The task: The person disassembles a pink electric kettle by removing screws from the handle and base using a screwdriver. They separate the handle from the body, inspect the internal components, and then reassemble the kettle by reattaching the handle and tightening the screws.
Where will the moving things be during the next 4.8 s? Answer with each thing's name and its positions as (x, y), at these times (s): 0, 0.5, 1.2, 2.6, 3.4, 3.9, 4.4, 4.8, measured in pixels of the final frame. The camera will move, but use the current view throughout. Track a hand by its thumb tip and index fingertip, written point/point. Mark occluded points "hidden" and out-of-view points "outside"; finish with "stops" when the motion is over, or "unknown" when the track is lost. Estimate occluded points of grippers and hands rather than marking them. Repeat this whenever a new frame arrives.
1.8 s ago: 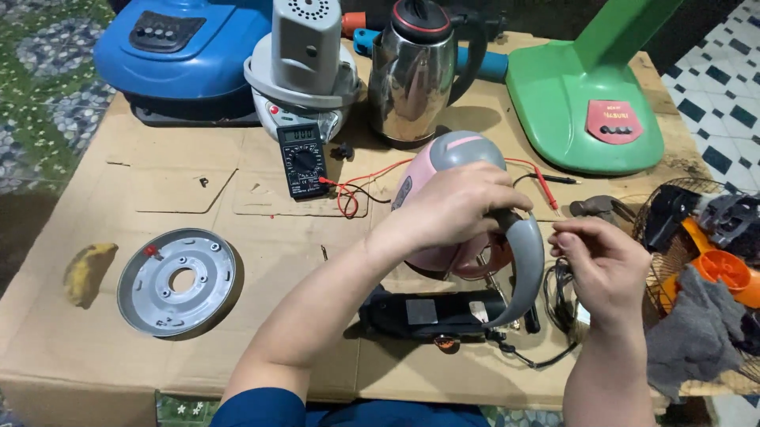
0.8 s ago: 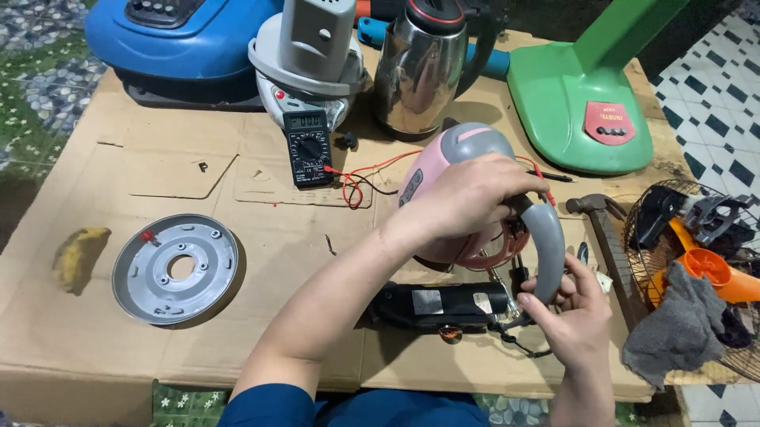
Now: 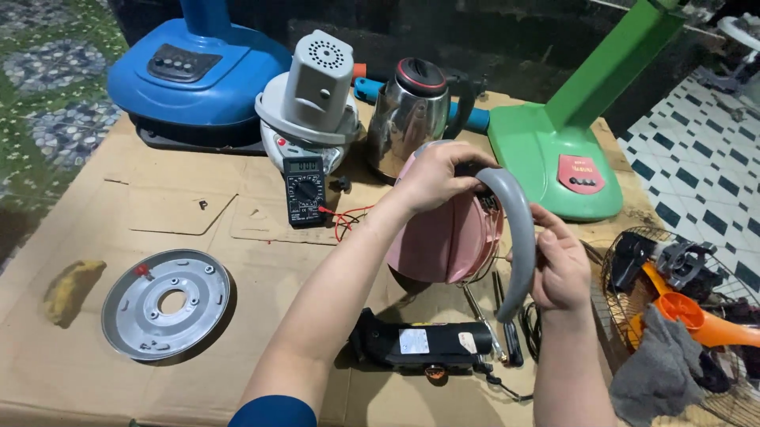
pink electric kettle with gray handle: (445, 223) (442, 237) (440, 247) (438, 233) (441, 244) (449, 255) (454, 262) (460, 256)
left hand: (485, 187)/(499, 163) (483, 229)/(494, 213) (464, 262)/(474, 199) (500, 273)/(497, 248) (495, 284)/(494, 274) (512, 293)/(514, 265) (479, 261)/(462, 229) (528, 239)/(533, 198)
right hand: (541, 229)/(535, 206) (499, 229)/(518, 206) (510, 314)/(524, 272) (499, 270)/(541, 237) (495, 287)/(531, 262) (556, 296)/(565, 250) (548, 289)/(554, 247) (603, 250)/(589, 235)

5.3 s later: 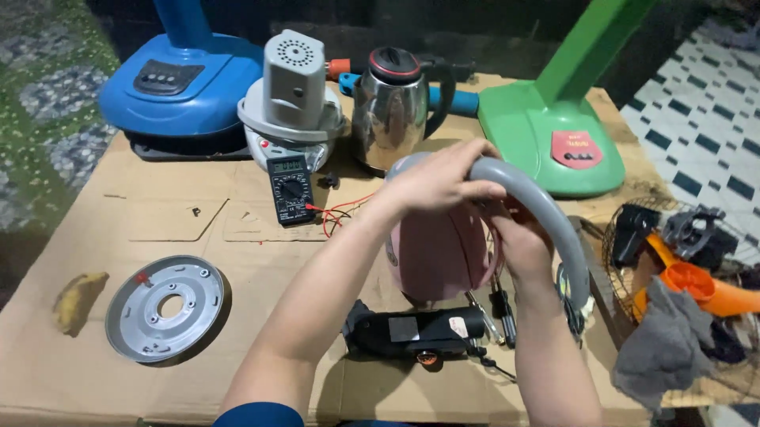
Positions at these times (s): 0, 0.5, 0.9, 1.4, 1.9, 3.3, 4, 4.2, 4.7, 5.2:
pink electric kettle with gray handle: (444, 231) (450, 221) (445, 221) (442, 223) (444, 223) (422, 267) (436, 265) (455, 255) (471, 242) (470, 237)
left hand: (508, 193)/(500, 160) (514, 170)/(497, 151) (491, 182)/(500, 134) (464, 182)/(499, 132) (460, 174)/(499, 131) (390, 284)/(399, 275) (410, 277)/(416, 253) (454, 237)/(475, 231) (476, 194)/(507, 162) (477, 197)/(505, 166)
right hand: (486, 203)/(483, 192) (479, 173)/(482, 166) (477, 171)/(477, 169) (479, 174)/(480, 172) (476, 192)/(478, 181) (464, 395)/(477, 348) (418, 412)/(439, 360) (495, 380)/(497, 338) (579, 322)/(579, 312) (503, 337)/(510, 328)

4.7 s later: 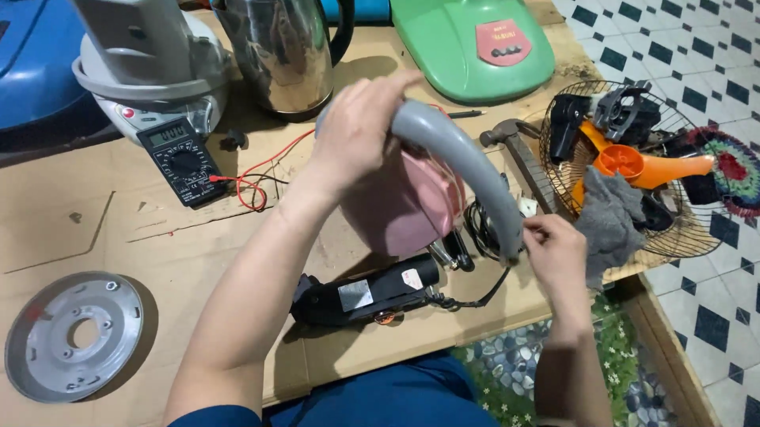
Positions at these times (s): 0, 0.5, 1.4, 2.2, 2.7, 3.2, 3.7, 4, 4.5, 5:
pink electric kettle with gray handle: (398, 184) (397, 177) (435, 194) (425, 195) (426, 192) (423, 194) (401, 192) (392, 192) (390, 195) (404, 194)
clear-handled screwdriver: (439, 253) (444, 258) (601, 264) (542, 255) (490, 229) (695, 361) (538, 118) (487, 108) (486, 106) (523, 103)
left hand: (391, 126)/(417, 80) (395, 129)/(417, 85) (491, 160)/(489, 159) (476, 161)/(477, 160) (484, 160)/(483, 158) (452, 156)/(455, 148) (421, 138)/(449, 120) (427, 151)/(446, 127) (435, 150)/(451, 134) (463, 147)/(463, 142)
right hand: (523, 233)/(522, 223) (456, 263)/(461, 252) (568, 273)/(591, 260) (550, 259)/(566, 249) (507, 253)/(522, 225) (670, 376)/(753, 328) (558, 97)/(574, 71) (524, 101)/(539, 67) (541, 112)/(553, 84) (562, 96)/(566, 96)

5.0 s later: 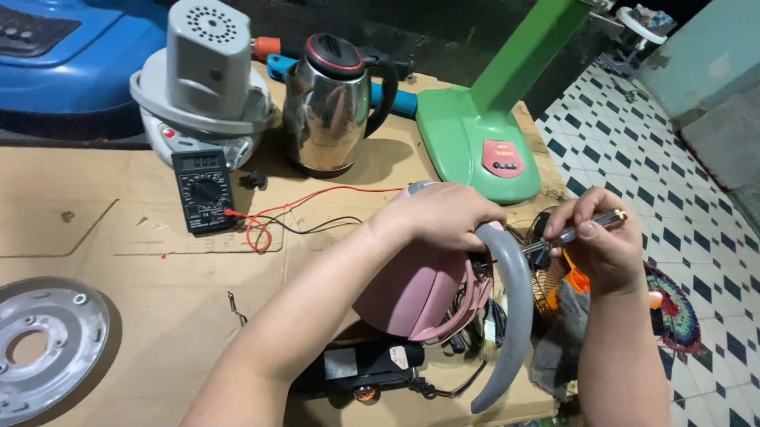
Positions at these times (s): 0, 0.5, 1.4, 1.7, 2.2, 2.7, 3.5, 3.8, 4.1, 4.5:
pink electric kettle with gray handle: (422, 270) (433, 270) (439, 271) (437, 271) (437, 275) (435, 274) (434, 277) (437, 272) stops
clear-handled screwdriver: (575, 232) (588, 246) (584, 241) (584, 244) (587, 254) (586, 255) (585, 252) (589, 264) (583, 253) (587, 253)
left hand: (484, 242)/(484, 237) (490, 240)/(491, 239) (495, 242)/(489, 238) (484, 243)/(501, 237) (486, 246)/(503, 238) (489, 249)/(492, 244) (494, 255)/(491, 246) (493, 247)/(500, 239) (489, 243)/(502, 235) (488, 248)/(497, 240)
right hand: (578, 225)/(579, 225) (585, 246)/(592, 239) (581, 236)/(575, 232) (585, 245)/(579, 234) (583, 260)/(582, 248) (574, 258)/(580, 251) (574, 258)/(577, 266) (595, 253)/(600, 239) (628, 224)/(616, 222) (629, 223)/(608, 226)

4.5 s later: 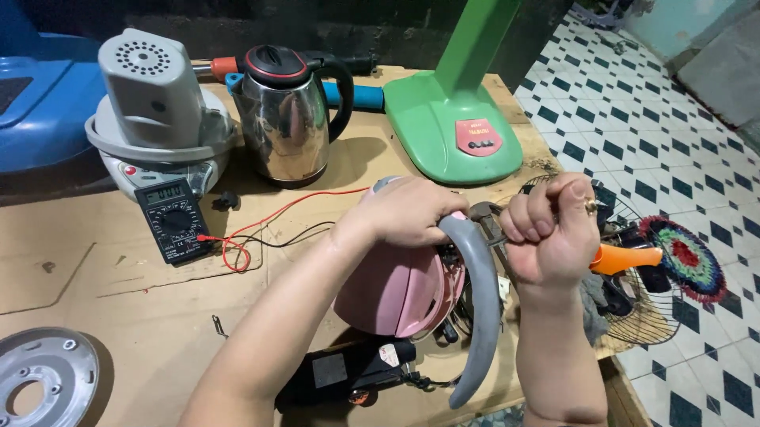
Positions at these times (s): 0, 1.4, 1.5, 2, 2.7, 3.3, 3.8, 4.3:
pink electric kettle with gray handle: (401, 263) (366, 236) (368, 239) (371, 240) (379, 235) (377, 236) (386, 238) (366, 231)
clear-handled screwdriver: (546, 223) (493, 325) (483, 323) (484, 299) (505, 299) (498, 305) (513, 281) (582, 368)
left hand: (449, 234)/(458, 224) (381, 203)/(390, 202) (388, 205)/(394, 203) (403, 214)/(406, 213) (407, 231)/(412, 208) (406, 238)/(417, 211) (434, 235)/(439, 213) (383, 199)/(391, 182)
right hand: (583, 185)/(560, 192) (540, 341)/(501, 306) (504, 340)/(480, 305) (468, 275)/(468, 283) (482, 272)/(483, 286) (473, 275)/(473, 291) (476, 256)/(485, 268) (546, 334)/(556, 344)

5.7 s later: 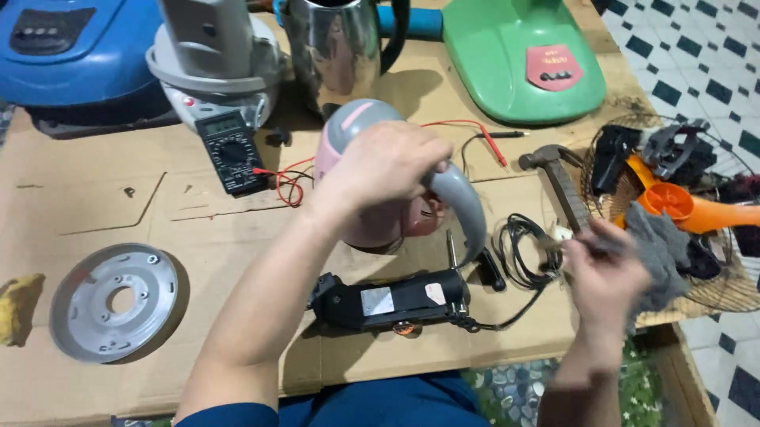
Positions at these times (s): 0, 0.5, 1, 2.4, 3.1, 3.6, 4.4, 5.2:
pink electric kettle with gray handle: (378, 180) (374, 180) (373, 183) (353, 190) (352, 195) (347, 194) (363, 176) (342, 184)
black-handled paintbrush: (584, 243) (485, 256) (516, 235) (492, 100) (491, 115) (525, 141) (493, 227) (563, 247)
left hand: (433, 178)/(432, 169) (460, 149)/(471, 101) (471, 146)/(488, 97) (354, 147)/(348, 54) (357, 152)/(349, 58) (347, 157)/(345, 60) (387, 136)/(411, 71) (344, 134)/(351, 114)
right hand: (569, 244)/(589, 220) (457, 226)/(476, 224) (494, 204)/(497, 209) (431, 113)/(441, 115) (432, 123)/(447, 127) (487, 142)/(494, 140) (458, 183)/(457, 186) (545, 237)/(548, 235)

